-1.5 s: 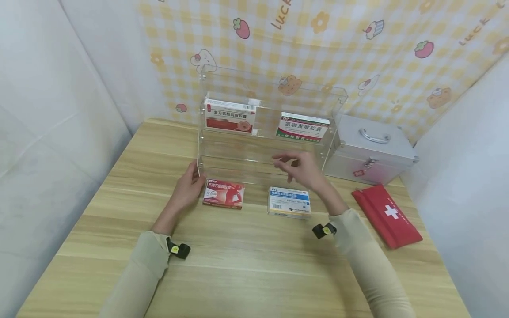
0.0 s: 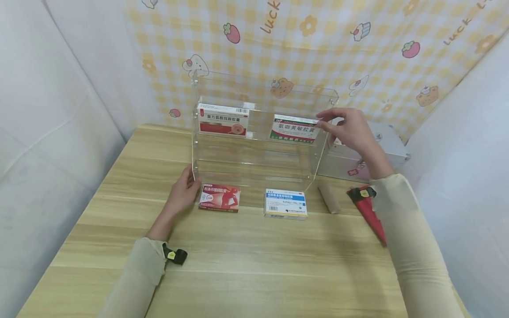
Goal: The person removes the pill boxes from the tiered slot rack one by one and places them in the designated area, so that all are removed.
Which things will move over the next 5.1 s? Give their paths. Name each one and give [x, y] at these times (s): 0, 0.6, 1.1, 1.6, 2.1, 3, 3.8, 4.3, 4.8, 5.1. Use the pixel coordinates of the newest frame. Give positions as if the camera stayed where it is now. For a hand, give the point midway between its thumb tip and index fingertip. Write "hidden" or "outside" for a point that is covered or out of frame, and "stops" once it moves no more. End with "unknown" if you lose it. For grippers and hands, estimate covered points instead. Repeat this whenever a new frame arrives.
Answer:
white, green and magenta pill box: [295, 129] [295, 129] [293, 129] [290, 129] [289, 129] [293, 121] [300, 112] [302, 111] [302, 117] [300, 123]
right hand: [316, 120] [317, 121] [312, 125] [308, 126] [308, 125] [314, 115] [324, 106] [327, 105] [328, 111] [326, 118]

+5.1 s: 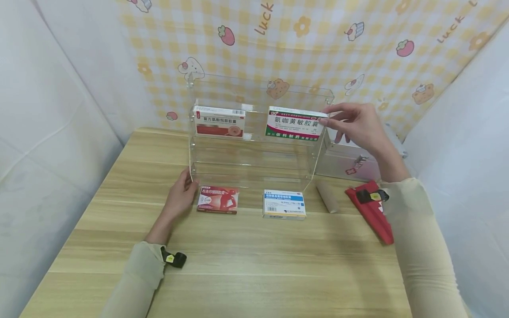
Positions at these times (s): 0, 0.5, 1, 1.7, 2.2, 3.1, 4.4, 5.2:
white, green and magenta pill box: [296, 124] [296, 134] [294, 145] [293, 157] [291, 166] [290, 184] [289, 205] [288, 223]
right hand: [321, 118] [322, 128] [321, 138] [317, 150] [315, 159] [312, 175] [310, 197] [309, 213]

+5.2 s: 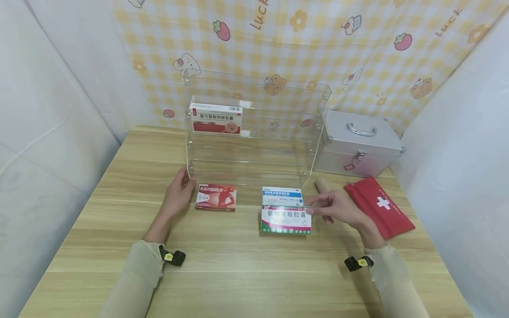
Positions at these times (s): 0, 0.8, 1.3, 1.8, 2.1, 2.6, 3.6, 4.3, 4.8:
white, green and magenta pill box: [286, 220] [286, 229] stops
right hand: [307, 210] [306, 220] [305, 221] [304, 220] [304, 221] [303, 222] [302, 223] [303, 223] [307, 216]

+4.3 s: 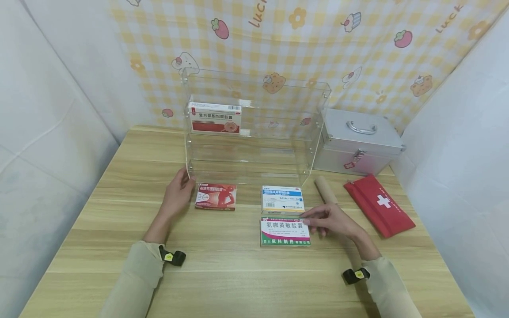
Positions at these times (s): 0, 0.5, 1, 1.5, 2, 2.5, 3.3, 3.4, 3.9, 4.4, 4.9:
right hand: [303, 222] [307, 215] [291, 174] [263, 127] [241, 106] [235, 102] [232, 111] [232, 110] [232, 111] [232, 110] [234, 106]

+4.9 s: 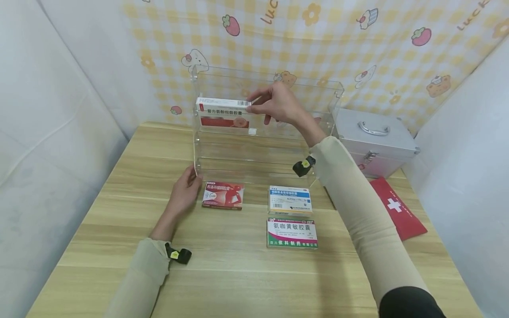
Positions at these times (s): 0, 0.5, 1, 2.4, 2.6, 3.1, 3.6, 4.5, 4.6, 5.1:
white pill box with red stripe: [224, 113] [223, 110] [224, 107] [225, 94] [225, 93] [222, 96] [220, 105] [218, 135] [219, 138] [224, 149]
right hand: [244, 105] [244, 103] [245, 99] [249, 87] [249, 86] [248, 88] [247, 97] [243, 122] [244, 125] [248, 136]

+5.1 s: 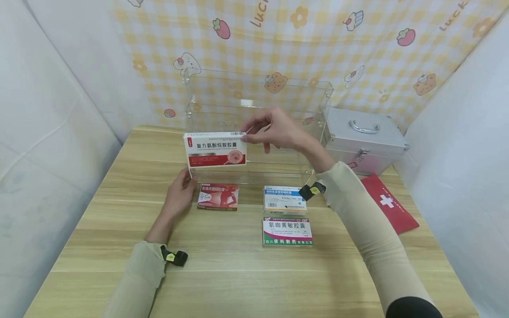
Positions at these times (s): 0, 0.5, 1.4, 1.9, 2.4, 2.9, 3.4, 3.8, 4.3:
white pill box with red stripe: [216, 149] [219, 158] [221, 177] [222, 188] [223, 202] [222, 215] [222, 223] [220, 226] [218, 227]
right hand: [240, 136] [243, 145] [243, 165] [243, 177] [243, 190] [241, 201] [241, 209] [239, 214] [238, 217]

